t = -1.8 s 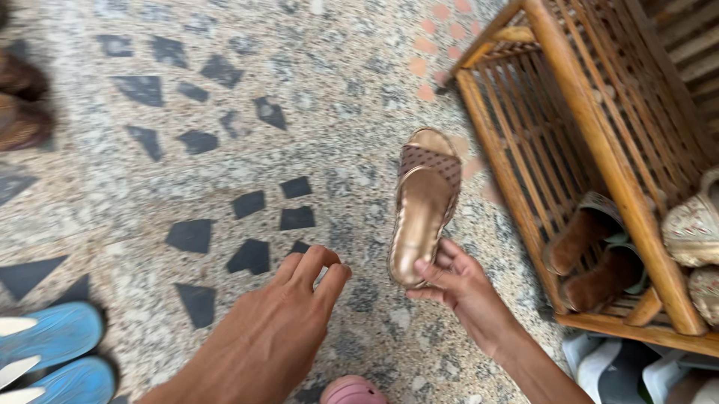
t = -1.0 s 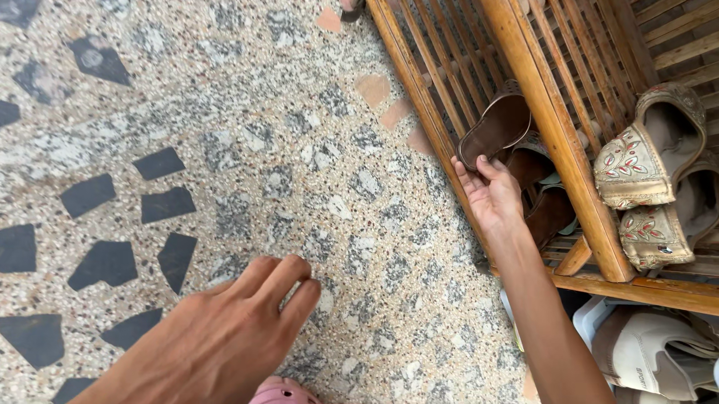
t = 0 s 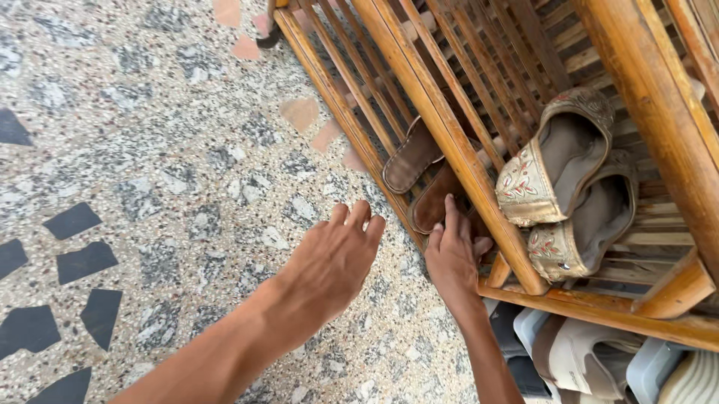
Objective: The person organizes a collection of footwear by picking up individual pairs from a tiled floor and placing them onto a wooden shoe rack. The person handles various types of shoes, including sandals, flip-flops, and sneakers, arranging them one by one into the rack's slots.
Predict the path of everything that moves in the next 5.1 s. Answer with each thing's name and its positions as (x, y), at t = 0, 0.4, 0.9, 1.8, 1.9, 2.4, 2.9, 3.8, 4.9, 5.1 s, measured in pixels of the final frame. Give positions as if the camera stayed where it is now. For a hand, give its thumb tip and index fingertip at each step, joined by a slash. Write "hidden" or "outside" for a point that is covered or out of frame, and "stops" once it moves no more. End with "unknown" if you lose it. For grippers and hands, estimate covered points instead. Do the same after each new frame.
gold slide sandal with dotted strap: (416, 154) (416, 154) (416, 154) (417, 140) (421, 138) (415, 141) stops
brown sandal with pale green strap: (438, 198) (450, 179) (448, 184) (438, 185) stops
second brown sandal with pale green strap: (477, 230) (470, 235) (471, 230) (461, 233) stops
left hand: (353, 247)/(363, 228) (409, 231)/(428, 186) (418, 222)/(433, 181) (395, 180)/(386, 128) (394, 191)/(383, 133) (217, 203)/(259, 151) outside unknown
right hand: (436, 224)/(453, 196) (428, 262)/(452, 215) (446, 256)/(450, 226) (404, 195)/(405, 151) (398, 190)/(403, 149) (325, 174)/(335, 146) outside outside outside outside

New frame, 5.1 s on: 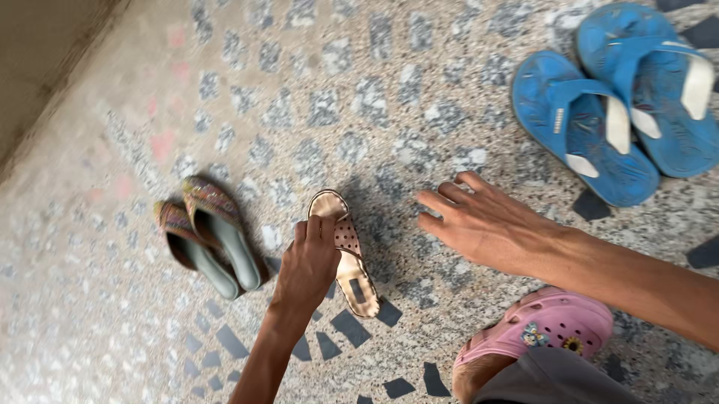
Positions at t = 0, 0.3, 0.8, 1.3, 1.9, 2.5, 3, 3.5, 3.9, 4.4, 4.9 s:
gold slide sandal with dotted strap and black label: (346, 254) (456, 191) outside hidden outside outside outside outside outside outside hidden
left hand: (328, 248)/(323, 226) (413, 183)/(416, 154) outside outside outside outside outside outside outside outside outside
right hand: (461, 231)/(430, 220) (571, 215)/(522, 201) outside outside outside outside outside outside outside outside outside

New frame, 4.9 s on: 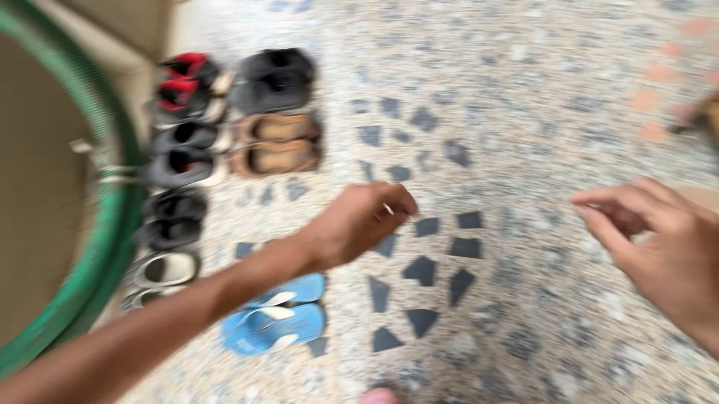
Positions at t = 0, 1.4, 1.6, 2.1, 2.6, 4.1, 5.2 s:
blue flip-flop with white strap (right foot): (281, 291) (281, 291) (281, 291) (281, 291) (280, 285) (667, 204) outside
left hand: (404, 217)/(411, 211) outside outside (265, 316)/(260, 313) (289, 313)/(273, 310) (585, 242)/(601, 212) (562, 221)/(574, 213)
right hand: (587, 217)/(581, 207) (292, 378)/(272, 380) (271, 382)/(259, 375) (292, 298)/(279, 283) (276, 272)/(282, 265) (637, 259)/(670, 223) outside

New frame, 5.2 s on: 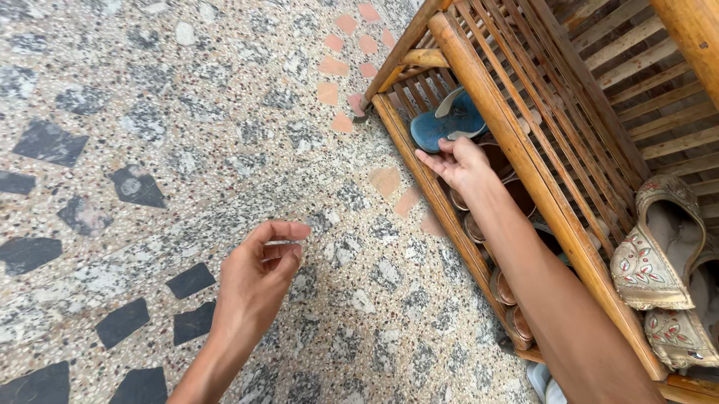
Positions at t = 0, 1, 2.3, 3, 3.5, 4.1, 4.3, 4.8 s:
blue flip-flop with white strap (left foot): hidden hidden outside (150, 349) (351, 206) (427, 108) (423, 93) (425, 88)
left hand: (296, 253)/(305, 237) (119, 374)/(122, 356) outside (131, 384)/(113, 350) (271, 363)/(255, 308) (237, 240)/(246, 194) (234, 256)/(240, 199) (239, 253)/(240, 199)
right hand: (442, 140)/(441, 137) (302, 242)/(306, 238) outside (232, 389)/(238, 351) (348, 267)/(359, 252) (412, 144)/(412, 142) (401, 114)/(401, 109) (409, 102)/(402, 97)

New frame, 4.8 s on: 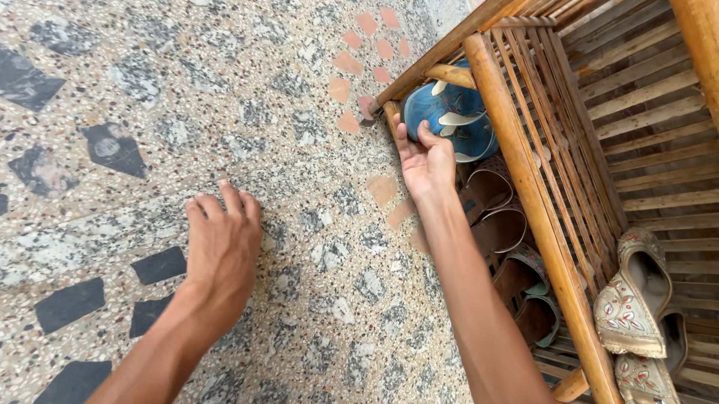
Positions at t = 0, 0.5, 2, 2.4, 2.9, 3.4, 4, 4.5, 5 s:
blue flip-flop with white strap (right foot): (472, 141) (472, 141) (447, 149) (442, 150) (441, 153) (436, 149) (438, 141) stops
blue flip-flop with white strap (left foot): (443, 109) (422, 116) (415, 114) (409, 115) (404, 118) (411, 111) stops
left hand: (228, 243)/(239, 187) (380, 138)/(353, 126) (424, 100)/(409, 91) (415, 120)/(401, 104) (398, 143)/(400, 99) (369, 136)/(375, 130) (124, 130)/(103, 173) unknown
right hand: (423, 119)/(417, 113) (437, 119)/(427, 122) (458, 169)/(473, 145) (456, 168)/(471, 145) (455, 169)/(469, 145) (457, 169)/(469, 146) (417, 179)/(401, 167) (265, 145)/(237, 146) outside

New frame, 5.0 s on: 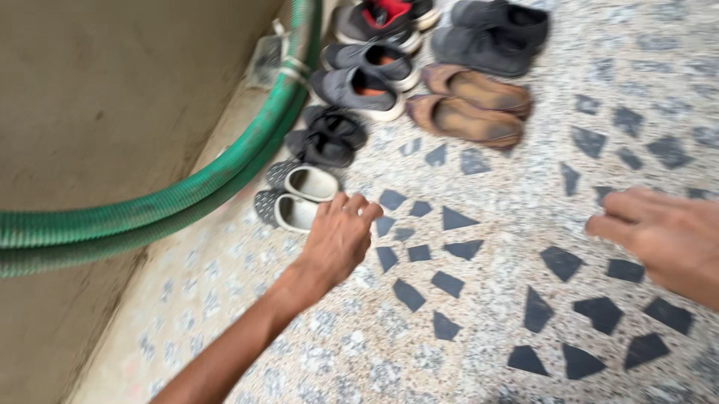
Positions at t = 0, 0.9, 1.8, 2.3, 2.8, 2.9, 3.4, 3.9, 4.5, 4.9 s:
multicolored embroidered mule with green insole: hidden outside outside (310, 334) (535, 215) (603, 189) hidden hidden hidden hidden
left hand: (362, 231)/(379, 213) outside outside (341, 321)/(340, 332) (581, 212)/(565, 231) (657, 187)/(631, 205) outside unknown
right hand: (638, 233)/(592, 227) (407, 315)/(385, 319) (442, 334)/(422, 336) (480, 340)/(451, 324) (566, 316)/(559, 247) (598, 293)/(592, 239) outside unknown

